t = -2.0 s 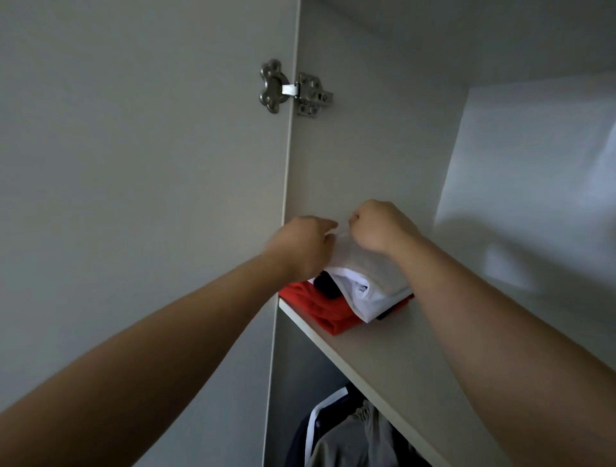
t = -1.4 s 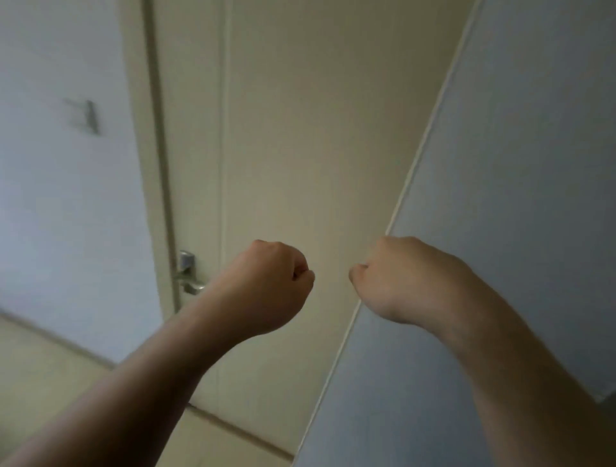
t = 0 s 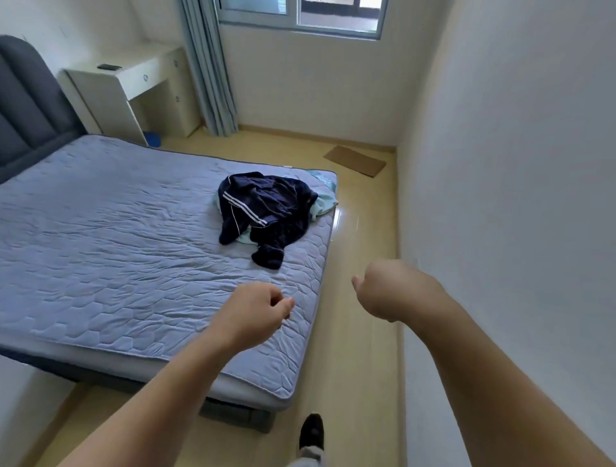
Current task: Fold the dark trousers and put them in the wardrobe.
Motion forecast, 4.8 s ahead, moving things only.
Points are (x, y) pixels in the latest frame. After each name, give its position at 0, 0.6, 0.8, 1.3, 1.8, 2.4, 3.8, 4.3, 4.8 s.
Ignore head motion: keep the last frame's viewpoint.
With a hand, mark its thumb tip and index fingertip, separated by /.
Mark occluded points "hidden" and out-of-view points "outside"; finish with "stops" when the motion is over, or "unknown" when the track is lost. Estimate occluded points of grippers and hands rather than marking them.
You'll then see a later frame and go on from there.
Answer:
dark navy trousers with white side stripes: (258, 200) (258, 200) (258, 200) (258, 200) (258, 200) (262, 187) (256, 134) (236, 133) (242, 146)
left hand: (293, 298)/(283, 319) (315, 188)/(316, 198) (309, 186)/(312, 194) (292, 176)/(295, 177) (282, 197)/(284, 194) (281, 198)/(282, 196) (249, 82)/(248, 83) (263, 101)/(255, 103) (242, 64)/(235, 64)
right hand: (358, 276)/(375, 297) (364, 179)/(370, 181) (350, 171)/(355, 171) (322, 164)/(324, 164) (296, 201)/(286, 206) (284, 189)/(282, 188) (268, 79)/(253, 71) (242, 64)/(240, 65) (247, 84)/(245, 90)

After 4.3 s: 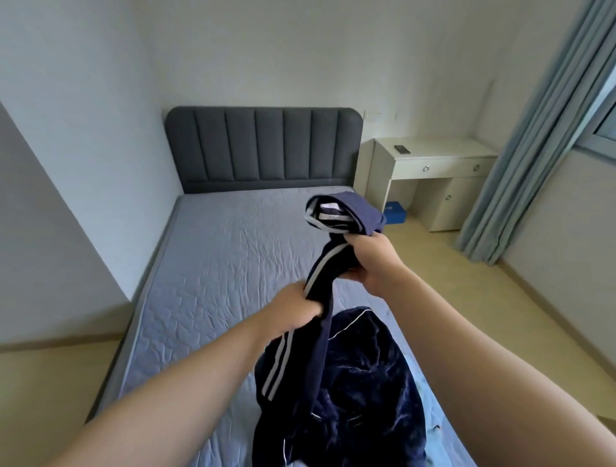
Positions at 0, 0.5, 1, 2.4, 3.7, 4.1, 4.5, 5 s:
dark navy trousers with white side stripes: (316, 299) (290, 322) (289, 322) (226, 289) (251, 244) (255, 241) (253, 255) (245, 253)
left hand: (319, 310)/(319, 299) (307, 247)/(307, 238) (274, 252)/(275, 277) (189, 157)/(209, 143) (168, 119)/(140, 118) (171, 118)/(171, 115) (172, 125)/(189, 133) (224, 138)/(215, 162)
right hand: (342, 240)/(341, 238) (301, 274)/(301, 276) (301, 269)/(301, 275) (310, 256)/(290, 256) (292, 118)/(339, 116) (289, 137)/(301, 119) (283, 170)/(239, 185) (234, 151)/(253, 150)

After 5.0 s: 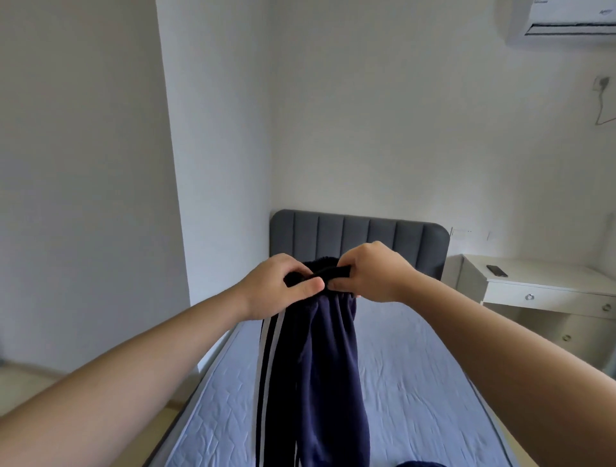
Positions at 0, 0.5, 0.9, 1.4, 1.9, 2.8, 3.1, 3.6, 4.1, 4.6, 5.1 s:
dark navy trousers with white side stripes: (316, 366) (303, 368) (280, 361) (204, 358) (135, 355) (197, 355) (230, 303) (231, 298) (224, 423) outside outside
left hand: (325, 280)/(312, 290) (303, 286)/(297, 275) (266, 262)/(264, 255) (203, 261)/(203, 258) (143, 302)/(158, 300) (204, 293)/(202, 292) (233, 242)/(234, 236) (223, 293)/(224, 283) outside outside outside
right hand: (328, 282)/(343, 283) (319, 288)/(338, 286) (286, 265)/(298, 241) (215, 264)/(221, 259) (177, 310)/(170, 301) (224, 294)/(234, 293) (250, 242)/(253, 236) (239, 289)/(245, 283) outside outside outside

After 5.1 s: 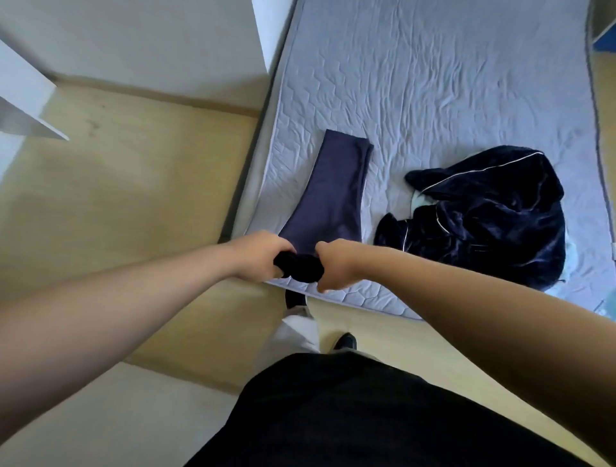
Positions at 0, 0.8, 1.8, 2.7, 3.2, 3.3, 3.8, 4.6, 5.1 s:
dark navy trousers with white side stripes: (327, 212) (294, 232) (320, 233) (325, 233) (326, 227) (326, 225) (331, 213) (329, 208) (327, 214)
left hand: (279, 270)/(291, 266) (253, 263)/(260, 257) (327, 184)/(321, 181) (337, 189)/(336, 184) (333, 185)/(336, 179) (332, 181)/(334, 172) (350, 234)/(333, 212) (291, 199)/(307, 212) (307, 225)/(298, 231)
right hand: (322, 286)/(324, 266) (292, 276)/(296, 264) (339, 189)/(351, 190) (347, 198)/(358, 188) (343, 198)/(345, 190) (342, 195)/(348, 189) (343, 181)/(347, 176) (317, 233)/(317, 216) (308, 237)/(315, 234)

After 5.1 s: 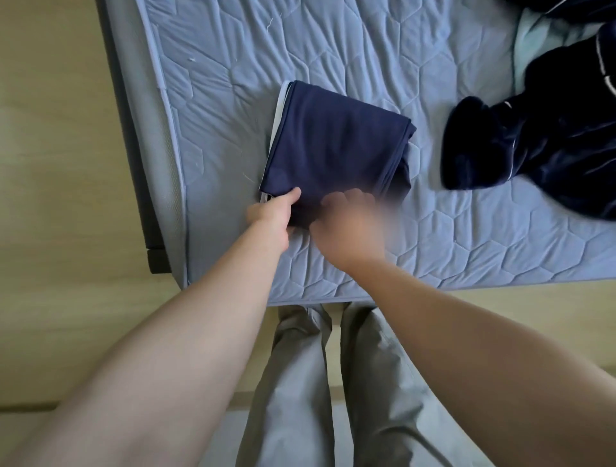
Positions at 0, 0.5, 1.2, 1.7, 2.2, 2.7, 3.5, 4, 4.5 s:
left hand: (303, 188)/(287, 200) (314, 186)/(300, 206) unknown
right hand: (316, 222)/(326, 205) (333, 195)/(324, 212) unknown

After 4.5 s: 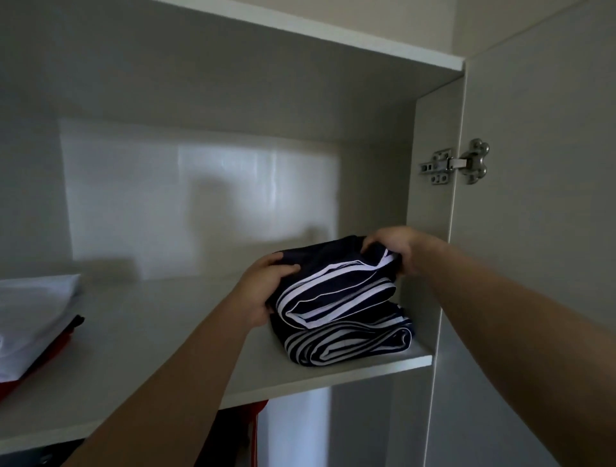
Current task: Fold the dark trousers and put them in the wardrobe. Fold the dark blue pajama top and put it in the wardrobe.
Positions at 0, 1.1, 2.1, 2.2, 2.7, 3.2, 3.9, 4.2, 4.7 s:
dark navy trousers with white side stripes: (332, 279) (331, 310) (310, 305) (310, 305) hidden hidden hidden hidden hidden
left hand: (299, 268)/(292, 253) (336, 303)/(312, 290) (425, 341)/(408, 370) (517, 425)/(487, 454) unknown
right hand: (363, 256)/(364, 259) (339, 293)/(343, 286) (484, 344)/(494, 359) (601, 445)/outside unknown

